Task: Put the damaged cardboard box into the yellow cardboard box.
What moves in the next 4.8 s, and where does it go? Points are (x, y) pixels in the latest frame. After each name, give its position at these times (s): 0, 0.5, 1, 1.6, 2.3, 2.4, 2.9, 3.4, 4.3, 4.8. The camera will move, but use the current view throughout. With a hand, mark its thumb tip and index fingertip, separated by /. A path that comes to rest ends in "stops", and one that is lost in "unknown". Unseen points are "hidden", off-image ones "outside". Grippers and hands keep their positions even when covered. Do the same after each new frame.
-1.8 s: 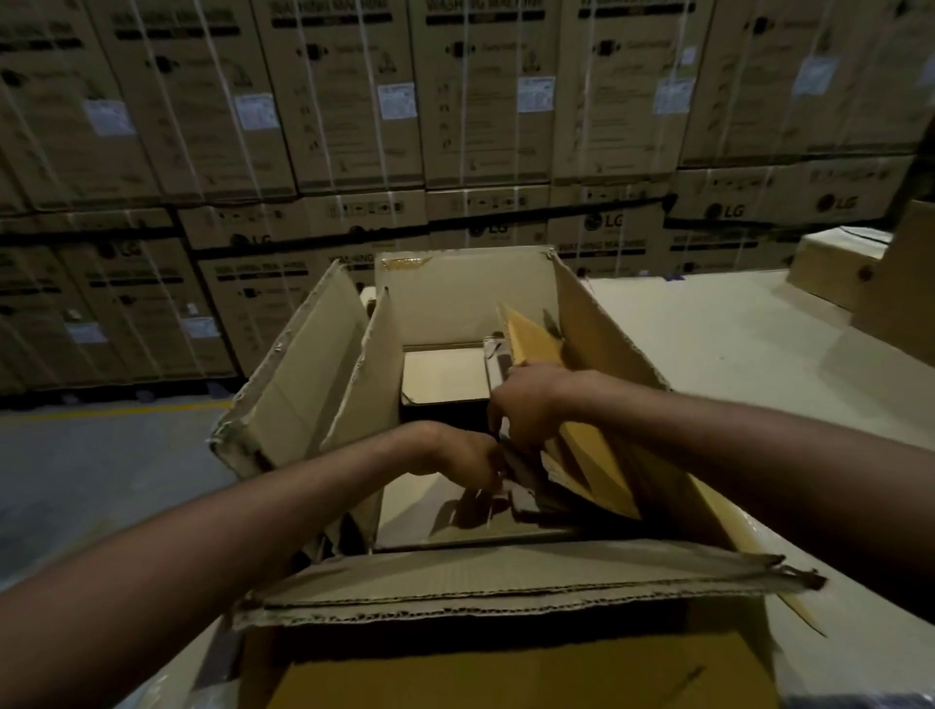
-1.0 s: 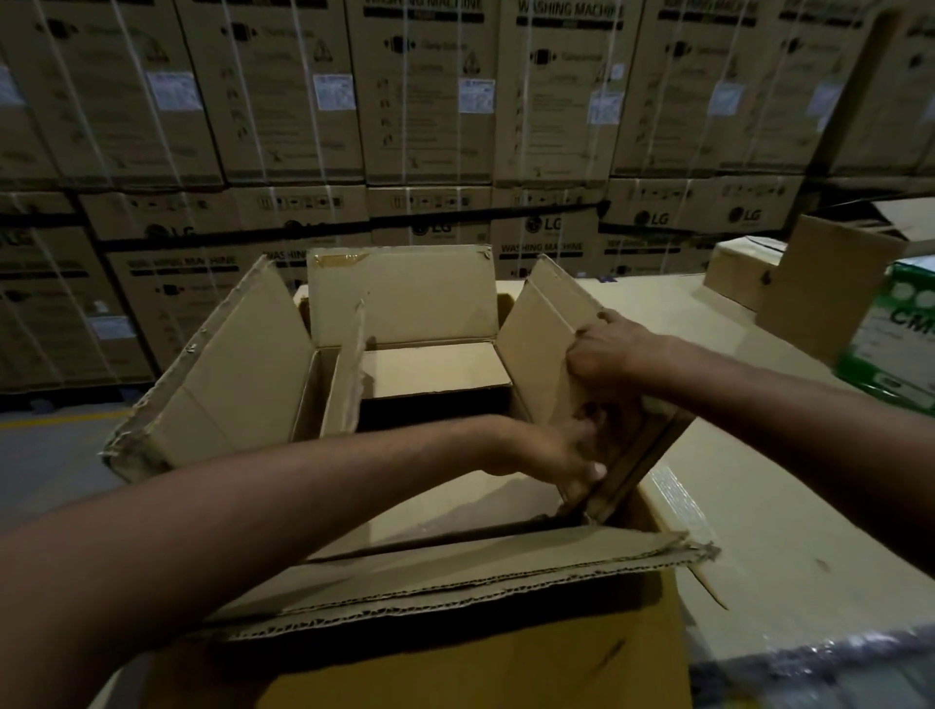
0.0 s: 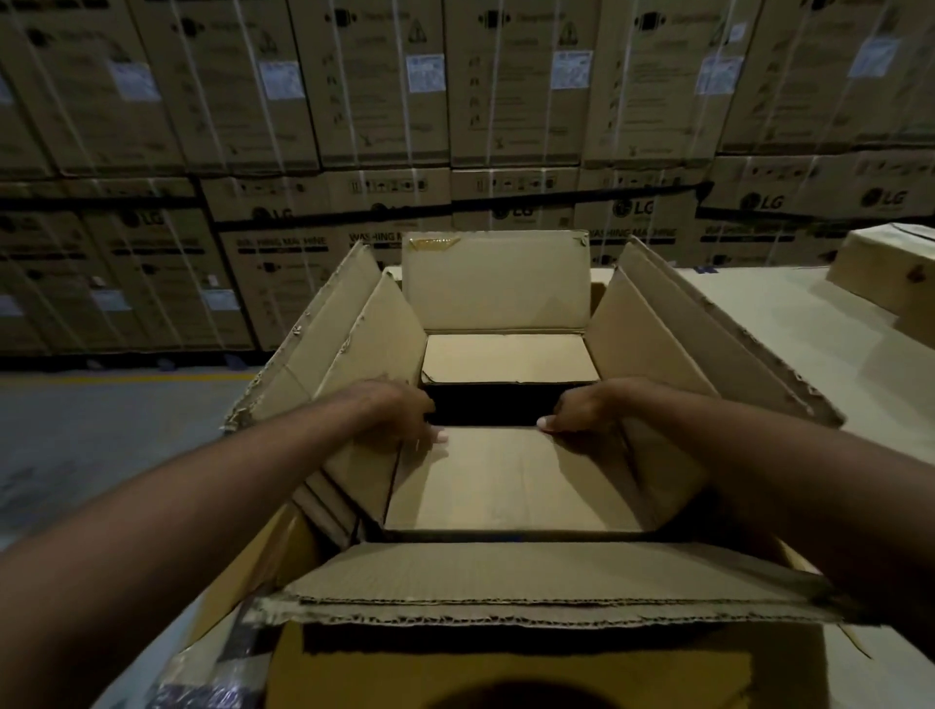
damaged brown cardboard box: (504, 431) (515, 431) (504, 446) (511, 446) (511, 445) (503, 445) (501, 468) (502, 475) (505, 452) (501, 434)
left hand: (441, 436)/(424, 421) (440, 471)/(444, 473) (415, 396)/(421, 350) (380, 312)/(373, 310) (435, 347)/(427, 328) (417, 348)/(415, 325) (437, 370)/(430, 338) (411, 447)/(408, 396) (426, 435)/(437, 387) (380, 418)/(389, 381)
right hand: (542, 422)/(565, 435) (626, 476)/(606, 485) (574, 433)/(544, 347) (549, 294)/(556, 295) (574, 317)/(579, 316) (560, 325)/(568, 317) (548, 359)/(560, 334) (575, 458)/(576, 410) (596, 437)/(586, 389) (647, 445)/(626, 392)

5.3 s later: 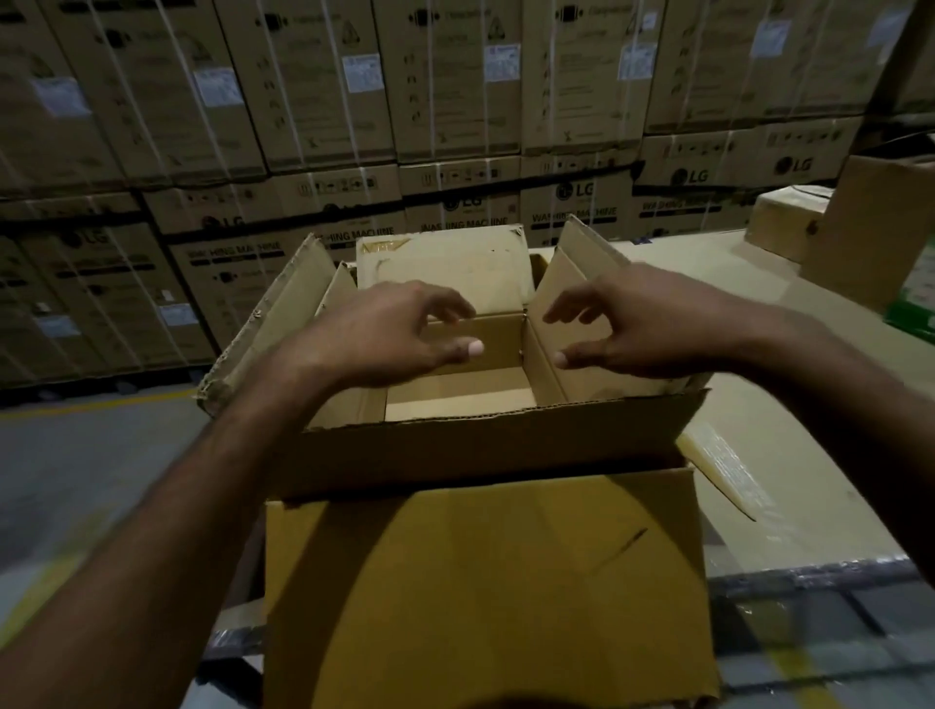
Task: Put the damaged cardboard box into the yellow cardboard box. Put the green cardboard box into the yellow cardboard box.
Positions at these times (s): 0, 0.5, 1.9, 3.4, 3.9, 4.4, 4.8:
damaged brown cardboard box: (467, 380) (513, 392) (465, 411) stops
left hand: (487, 344)/(482, 303) (526, 454)/(511, 461) (433, 356)/(423, 304) outside outside outside outside
right hand: (550, 357)/(540, 313) (596, 450)/(603, 475) (535, 342)/(515, 325) outside outside outside outside

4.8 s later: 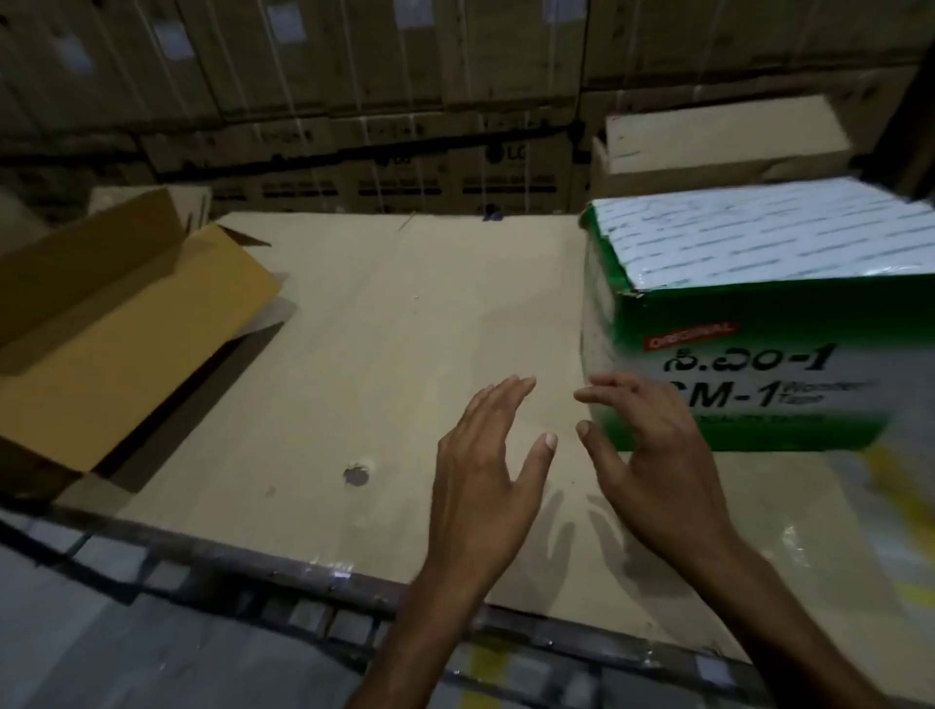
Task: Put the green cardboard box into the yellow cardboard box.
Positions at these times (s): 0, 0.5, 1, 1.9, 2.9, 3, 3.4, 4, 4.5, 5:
green CM-1 tape cardboard box: (760, 322) (761, 316) (724, 326) (631, 376) (112, 223) (41, 189) outside outside outside (28, 197)
left hand: (548, 437)/(531, 380) (699, 287)/(674, 261) (687, 283)/(671, 285) (557, 297)/(540, 298) outside outside outside outside outside outside
right hand: (587, 431)/(581, 401) (744, 297)/(751, 260) outside (819, 275)/(821, 222) (139, 290)/(204, 90) (52, 261)/(121, 60) outside outside outside outside

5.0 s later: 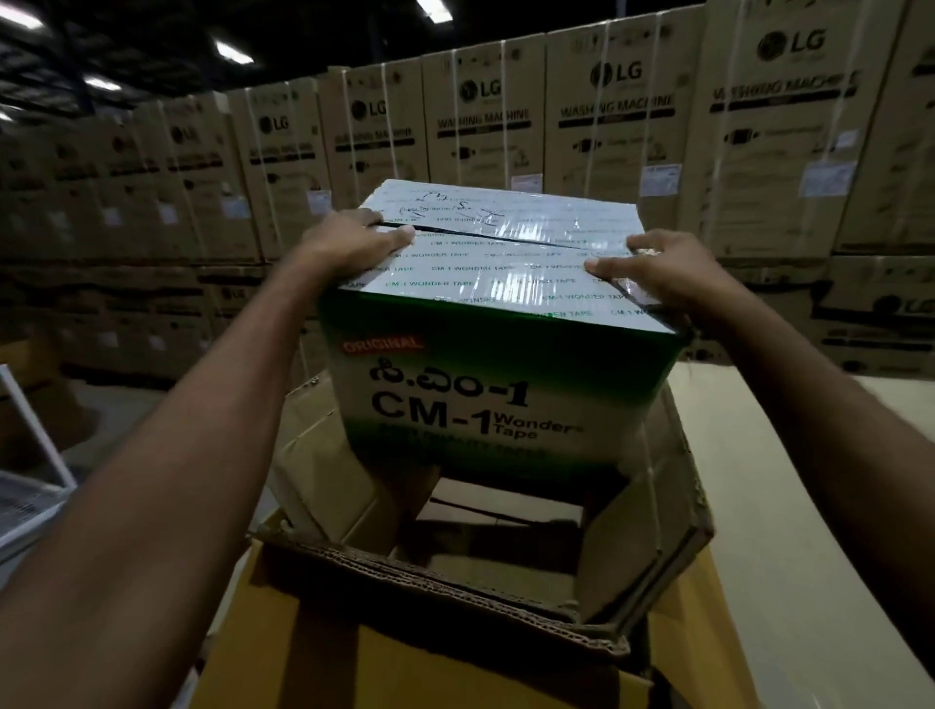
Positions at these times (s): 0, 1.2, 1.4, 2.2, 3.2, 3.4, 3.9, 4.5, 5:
green CM-1 tape cardboard box: (497, 336) (488, 354) (490, 364) (481, 368) (414, 291) (428, 309) (435, 348) (467, 435) (488, 458)
left hand: (414, 226)/(376, 218) (424, 233)/(427, 228) (426, 244)/(429, 244) (427, 239)/(442, 261) (299, 119)/(362, 152) (338, 172)/(375, 198) (350, 211)/(378, 233) (399, 304)/(417, 324) (429, 374)/(431, 404)
right hand: (584, 256)/(615, 247) (566, 274)/(607, 284) (560, 286)/(615, 302) (454, 253)/(544, 340) (486, 130)/(525, 164) (523, 166)/(517, 172) (559, 208)/(518, 220) (592, 323)/(577, 328) (577, 393)/(579, 394)

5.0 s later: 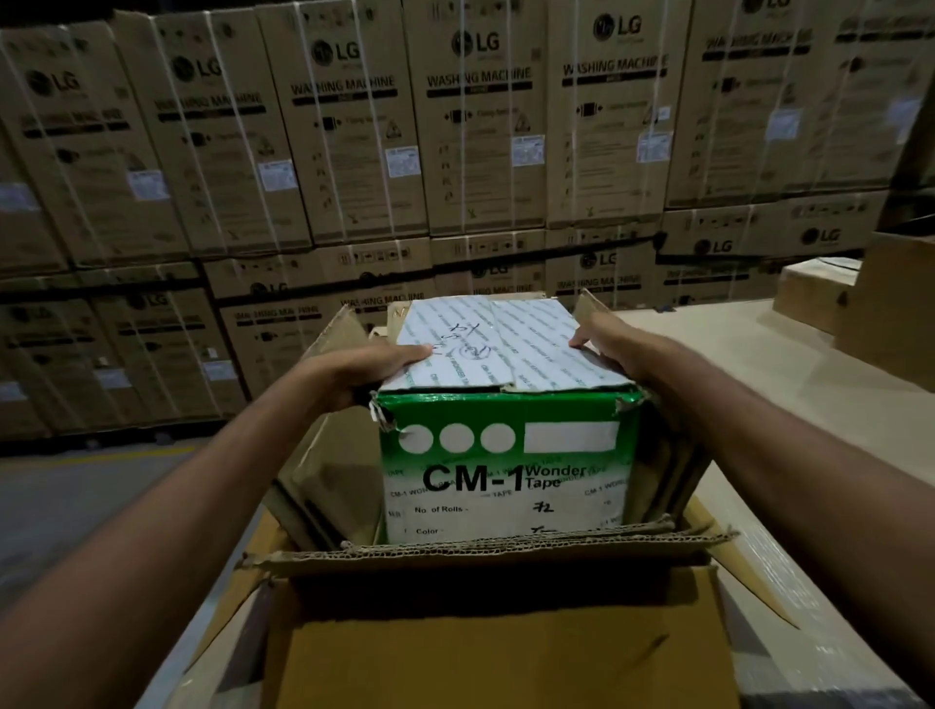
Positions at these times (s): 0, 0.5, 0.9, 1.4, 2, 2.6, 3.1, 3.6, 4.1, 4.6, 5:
green CM-1 tape cardboard box: (504, 424) (491, 436) (489, 436) (479, 429) (486, 431) (499, 425) (502, 429) (495, 430) (498, 429) (490, 430) (488, 411)
left hand: (432, 351)/(432, 384) (425, 391)/(420, 411) (403, 325)/(413, 364) (273, 346)/(282, 350) (435, 395)/(449, 397) (629, 360)/(637, 329) (543, 386)/(532, 398) (452, 387)/(435, 409) (452, 428)/(457, 428) (457, 416)/(455, 412) (447, 364)/(464, 323)
right hand: (571, 344)/(571, 346) (554, 363)/(558, 355) (486, 343)/(471, 342) (362, 381)/(334, 369) (478, 391)/(476, 358) (630, 276)/(620, 264) (585, 352)/(570, 345) (529, 385)/(547, 403) (575, 415)/(555, 433) (530, 408)/(504, 394) (506, 365)/(501, 356)

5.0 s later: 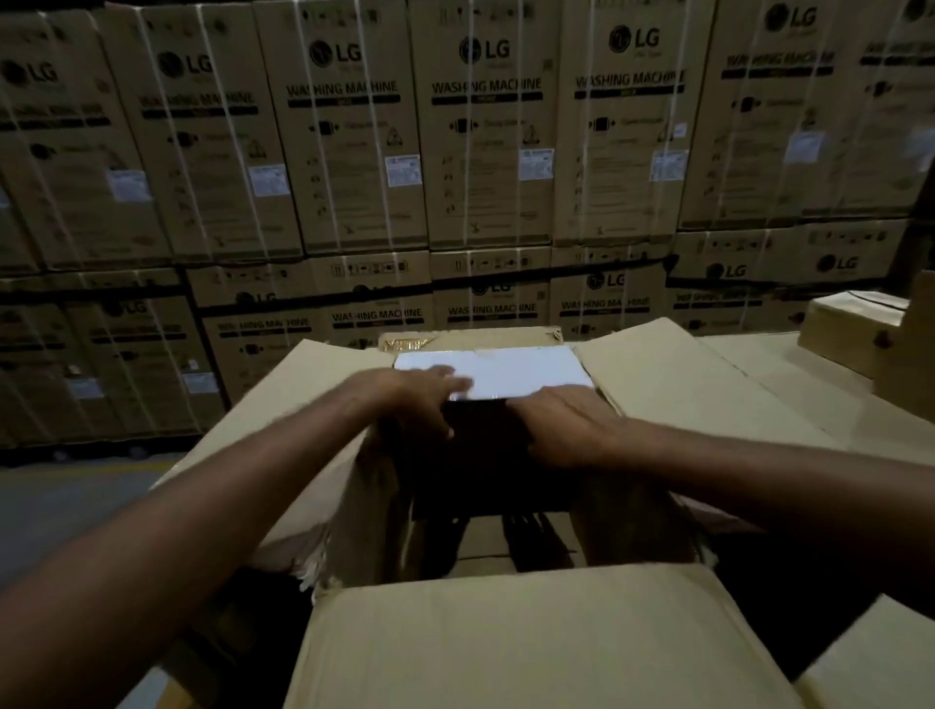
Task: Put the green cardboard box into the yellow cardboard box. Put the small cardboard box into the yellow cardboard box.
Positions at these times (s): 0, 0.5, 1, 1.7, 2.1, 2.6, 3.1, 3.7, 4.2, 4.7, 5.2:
left hand: (448, 431)/(469, 375) (430, 371)/(433, 333) (401, 405)/(419, 359) (608, 476)/(577, 438) outside outside outside outside outside outside outside
right hand: (522, 437)/(516, 422) (539, 370)/(516, 329) (560, 391)/(538, 351) (670, 476)/(646, 443) outside outside outside outside outside outside outside

